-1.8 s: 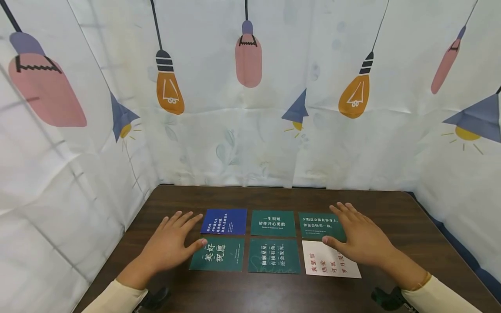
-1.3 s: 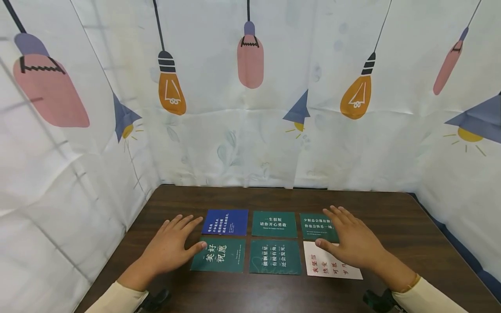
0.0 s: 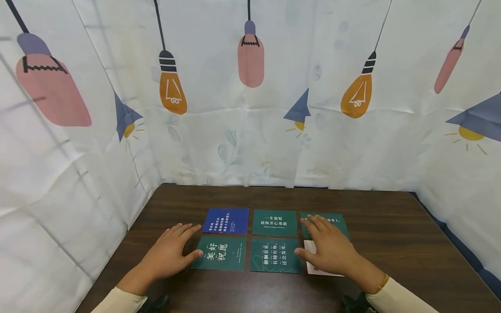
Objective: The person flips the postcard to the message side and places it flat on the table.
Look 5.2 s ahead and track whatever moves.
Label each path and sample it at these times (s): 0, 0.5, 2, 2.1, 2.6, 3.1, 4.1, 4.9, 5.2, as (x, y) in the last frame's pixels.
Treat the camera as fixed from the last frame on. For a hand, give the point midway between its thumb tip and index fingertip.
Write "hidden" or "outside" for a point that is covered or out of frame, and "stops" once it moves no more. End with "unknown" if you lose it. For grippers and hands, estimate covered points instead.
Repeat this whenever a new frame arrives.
right hand: (293, 237) (284, 240) (262, 245) (261, 246) (257, 248) (249, 249) (239, 252) (235, 252) (235, 253)

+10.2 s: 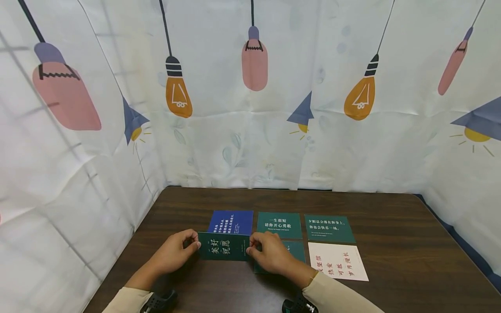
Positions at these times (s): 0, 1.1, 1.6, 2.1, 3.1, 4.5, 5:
left hand: (190, 247) (189, 246) (189, 248) (189, 249) (187, 247) (189, 255) (191, 259)

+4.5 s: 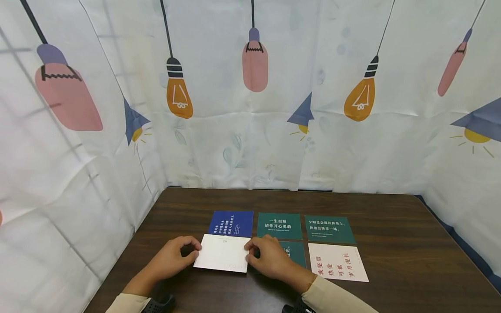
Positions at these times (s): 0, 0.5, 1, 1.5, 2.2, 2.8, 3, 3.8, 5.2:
left hand: (190, 255) (191, 259) (191, 260) (191, 260) (194, 256) (208, 253) (212, 254) (226, 254) (244, 256)
right hand: (237, 258) (237, 261) (237, 262) (237, 262) (242, 255) (253, 250) (256, 251) (267, 253) (287, 254)

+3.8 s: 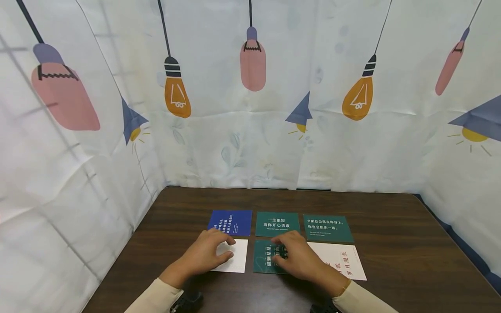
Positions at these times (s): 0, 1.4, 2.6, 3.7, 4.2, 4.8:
left hand: (224, 253) (243, 255) (251, 254) stops
right hand: (265, 253) (286, 253) stops

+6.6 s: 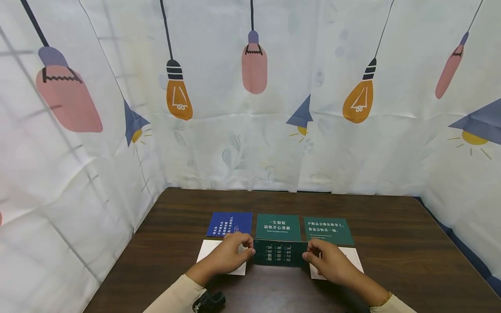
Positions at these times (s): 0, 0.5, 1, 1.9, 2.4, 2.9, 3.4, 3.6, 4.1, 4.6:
left hand: (246, 254) (246, 253) (246, 254) (245, 256) (247, 258) (247, 262) (248, 264) stops
right hand: (298, 260) (298, 258) (296, 258) (299, 259) (298, 261) (295, 264) (294, 267) stops

